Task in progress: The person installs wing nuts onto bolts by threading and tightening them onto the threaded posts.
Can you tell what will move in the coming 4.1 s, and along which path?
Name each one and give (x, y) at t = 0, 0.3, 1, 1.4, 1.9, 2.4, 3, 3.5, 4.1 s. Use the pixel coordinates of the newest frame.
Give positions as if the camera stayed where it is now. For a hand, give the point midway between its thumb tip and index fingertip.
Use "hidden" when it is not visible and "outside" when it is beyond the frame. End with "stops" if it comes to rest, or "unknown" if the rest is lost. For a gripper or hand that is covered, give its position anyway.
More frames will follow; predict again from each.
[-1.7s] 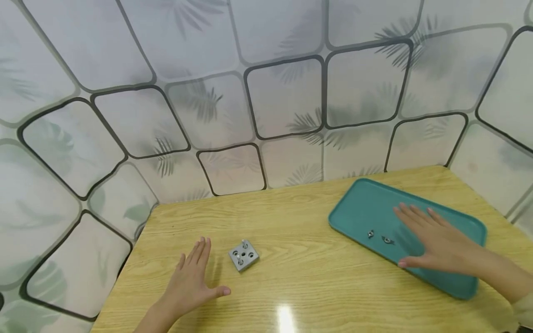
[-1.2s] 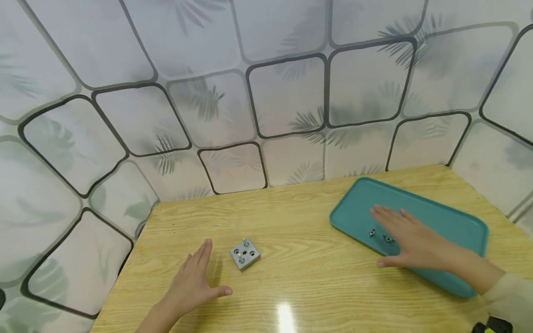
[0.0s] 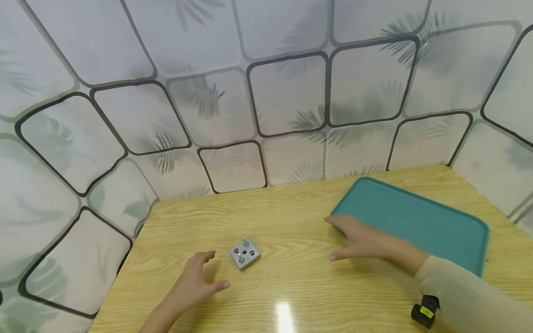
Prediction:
left hand: (223, 265) (224, 266) (228, 264) (230, 265) (233, 262) (236, 261) (238, 260) stops
right hand: (327, 237) (316, 240) (292, 238) (280, 239) (269, 238) (257, 243) (251, 249) (253, 251) (257, 252)

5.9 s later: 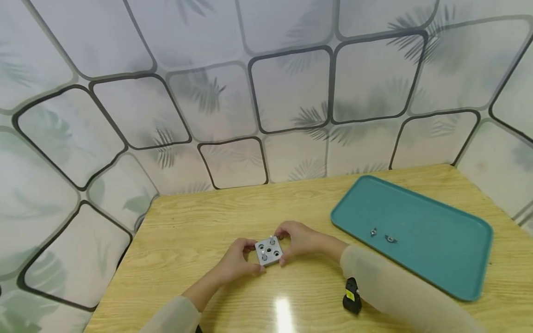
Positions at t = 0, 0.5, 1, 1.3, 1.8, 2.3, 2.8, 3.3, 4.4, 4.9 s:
square metal block with bolts: (269, 251) (277, 252) (286, 253) (290, 254) (300, 256) (309, 259) (314, 260) stops
left hand: (260, 255) (269, 257) (278, 257) (282, 258) (291, 260) (300, 262) stops
right hand: (276, 250) (285, 253) (294, 253) (299, 254) (308, 258) (318, 260) (323, 261) (322, 263) (327, 254) (336, 249)

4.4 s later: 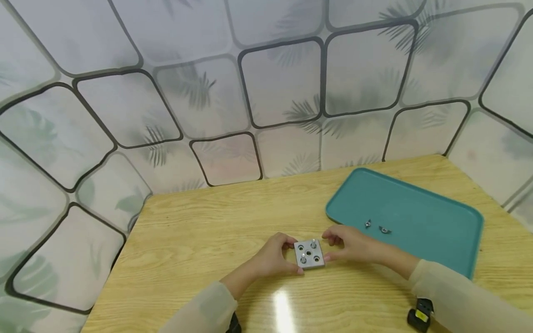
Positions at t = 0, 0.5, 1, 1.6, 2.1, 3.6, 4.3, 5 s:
right hand: (323, 248) (331, 243) (346, 238) (370, 233) (387, 231) (384, 234) (386, 234) (379, 233)

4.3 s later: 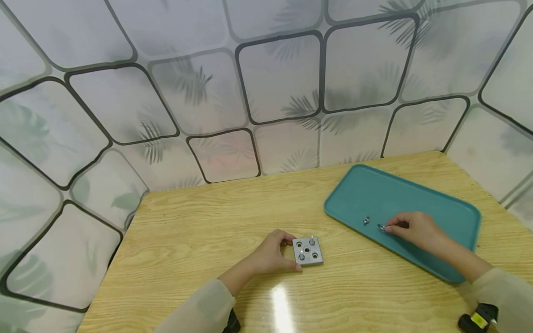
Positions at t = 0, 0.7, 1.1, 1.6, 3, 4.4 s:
small metal wing nut: (382, 227) (376, 227) (366, 234) (352, 243) (307, 249) (300, 250)
right hand: (384, 231) (378, 230) (370, 237) (356, 244) (313, 252) (304, 253)

